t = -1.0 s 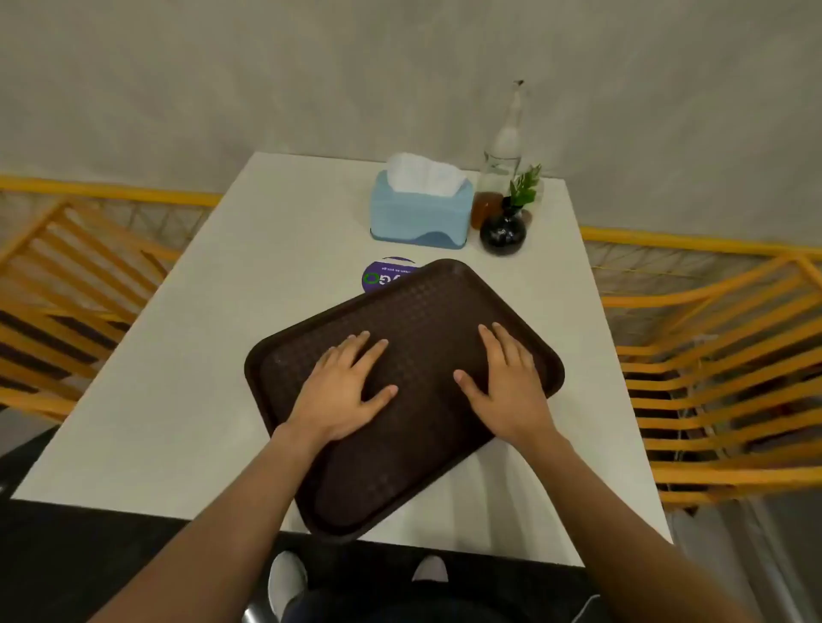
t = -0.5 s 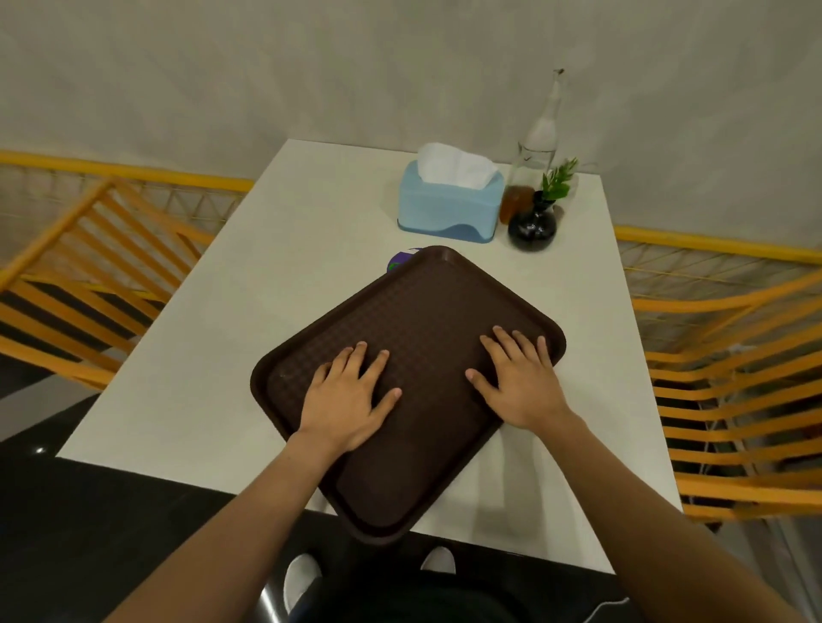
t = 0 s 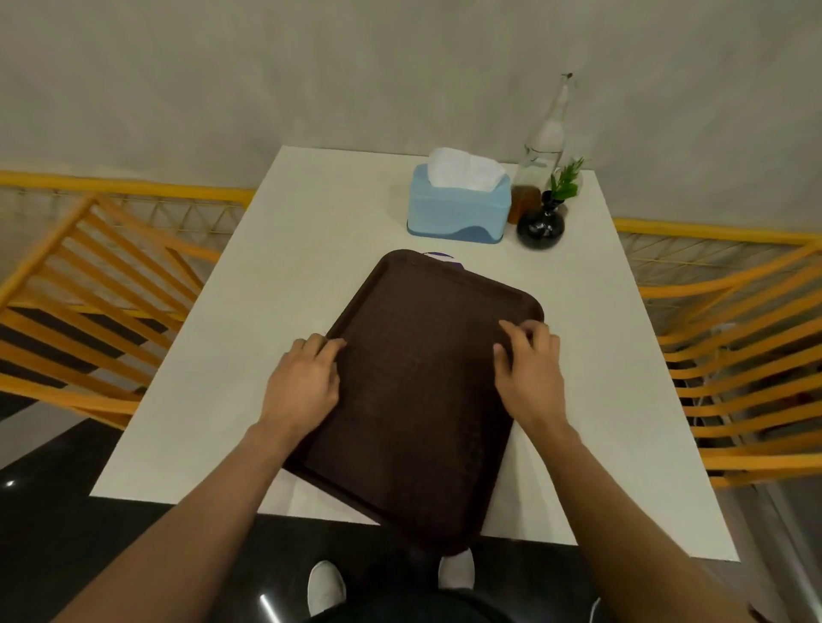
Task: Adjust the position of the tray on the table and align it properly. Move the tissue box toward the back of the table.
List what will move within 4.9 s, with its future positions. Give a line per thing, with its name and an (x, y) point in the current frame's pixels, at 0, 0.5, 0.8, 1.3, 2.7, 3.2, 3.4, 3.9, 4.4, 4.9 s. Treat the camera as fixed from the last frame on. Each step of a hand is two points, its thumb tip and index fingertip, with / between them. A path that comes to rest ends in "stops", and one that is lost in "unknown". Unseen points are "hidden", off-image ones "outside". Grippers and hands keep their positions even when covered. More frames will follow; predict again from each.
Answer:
dark brown tray: (419, 383) (406, 380) (371, 372) (311, 344) (283, 344) (289, 338) (290, 338) (291, 337) (288, 284) (288, 284)
left hand: (331, 369)/(336, 347) (300, 372)/(307, 344) (263, 372)/(266, 343) (204, 357)/(203, 332) (176, 359)/(173, 325) (182, 350)/(180, 318) (184, 351)/(182, 318) (191, 350)/(186, 318) (246, 302)/(248, 268) (419, 229)/(401, 195)
right hand: (500, 346)/(507, 325) (497, 403)/(514, 383) (460, 381)/(476, 361) (387, 337)/(404, 312) (344, 354)/(378, 323) (347, 348)/(380, 317) (349, 348)/(383, 317) (353, 346)/(388, 318) (416, 331)/(430, 322) (486, 222)/(504, 201)

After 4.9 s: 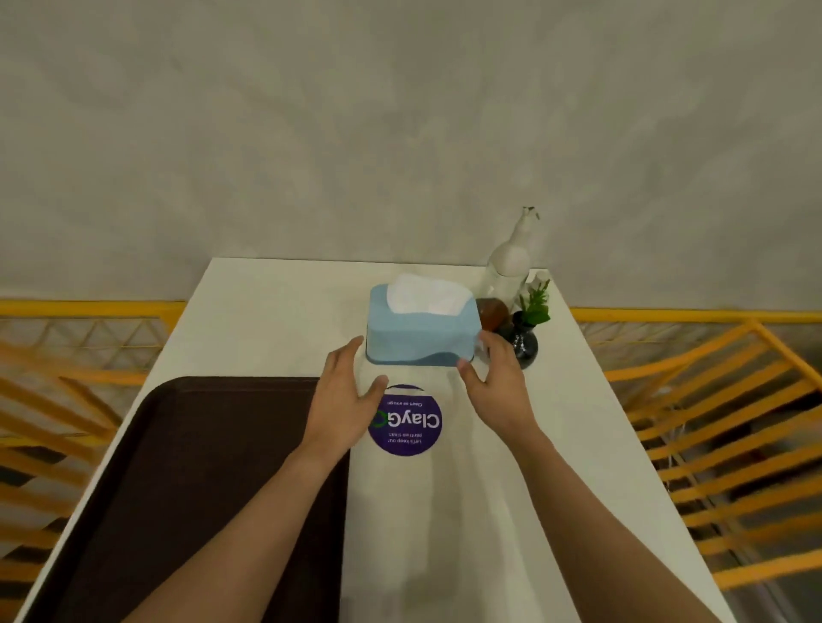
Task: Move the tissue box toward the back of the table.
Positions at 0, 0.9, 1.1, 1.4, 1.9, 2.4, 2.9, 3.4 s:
light blue tissue box: (423, 324) (423, 324) (412, 320) (356, 301) (248, 290) (236, 278) (246, 274) (251, 259)
left hand: (385, 377)/(359, 336) (403, 351)/(375, 324) (391, 347)/(364, 320) (331, 331)/(301, 300) (208, 319)/(188, 288) (198, 300)/(183, 272) (216, 303)/(194, 268) (218, 288)/(200, 265)
right hand: (460, 359)/(476, 332) (455, 357)/(468, 334) (446, 351)/(457, 330) (391, 335)/(407, 312) (282, 321)/(305, 304) (268, 306)/(291, 288) (272, 299)/(295, 283) (274, 285)/(297, 268)

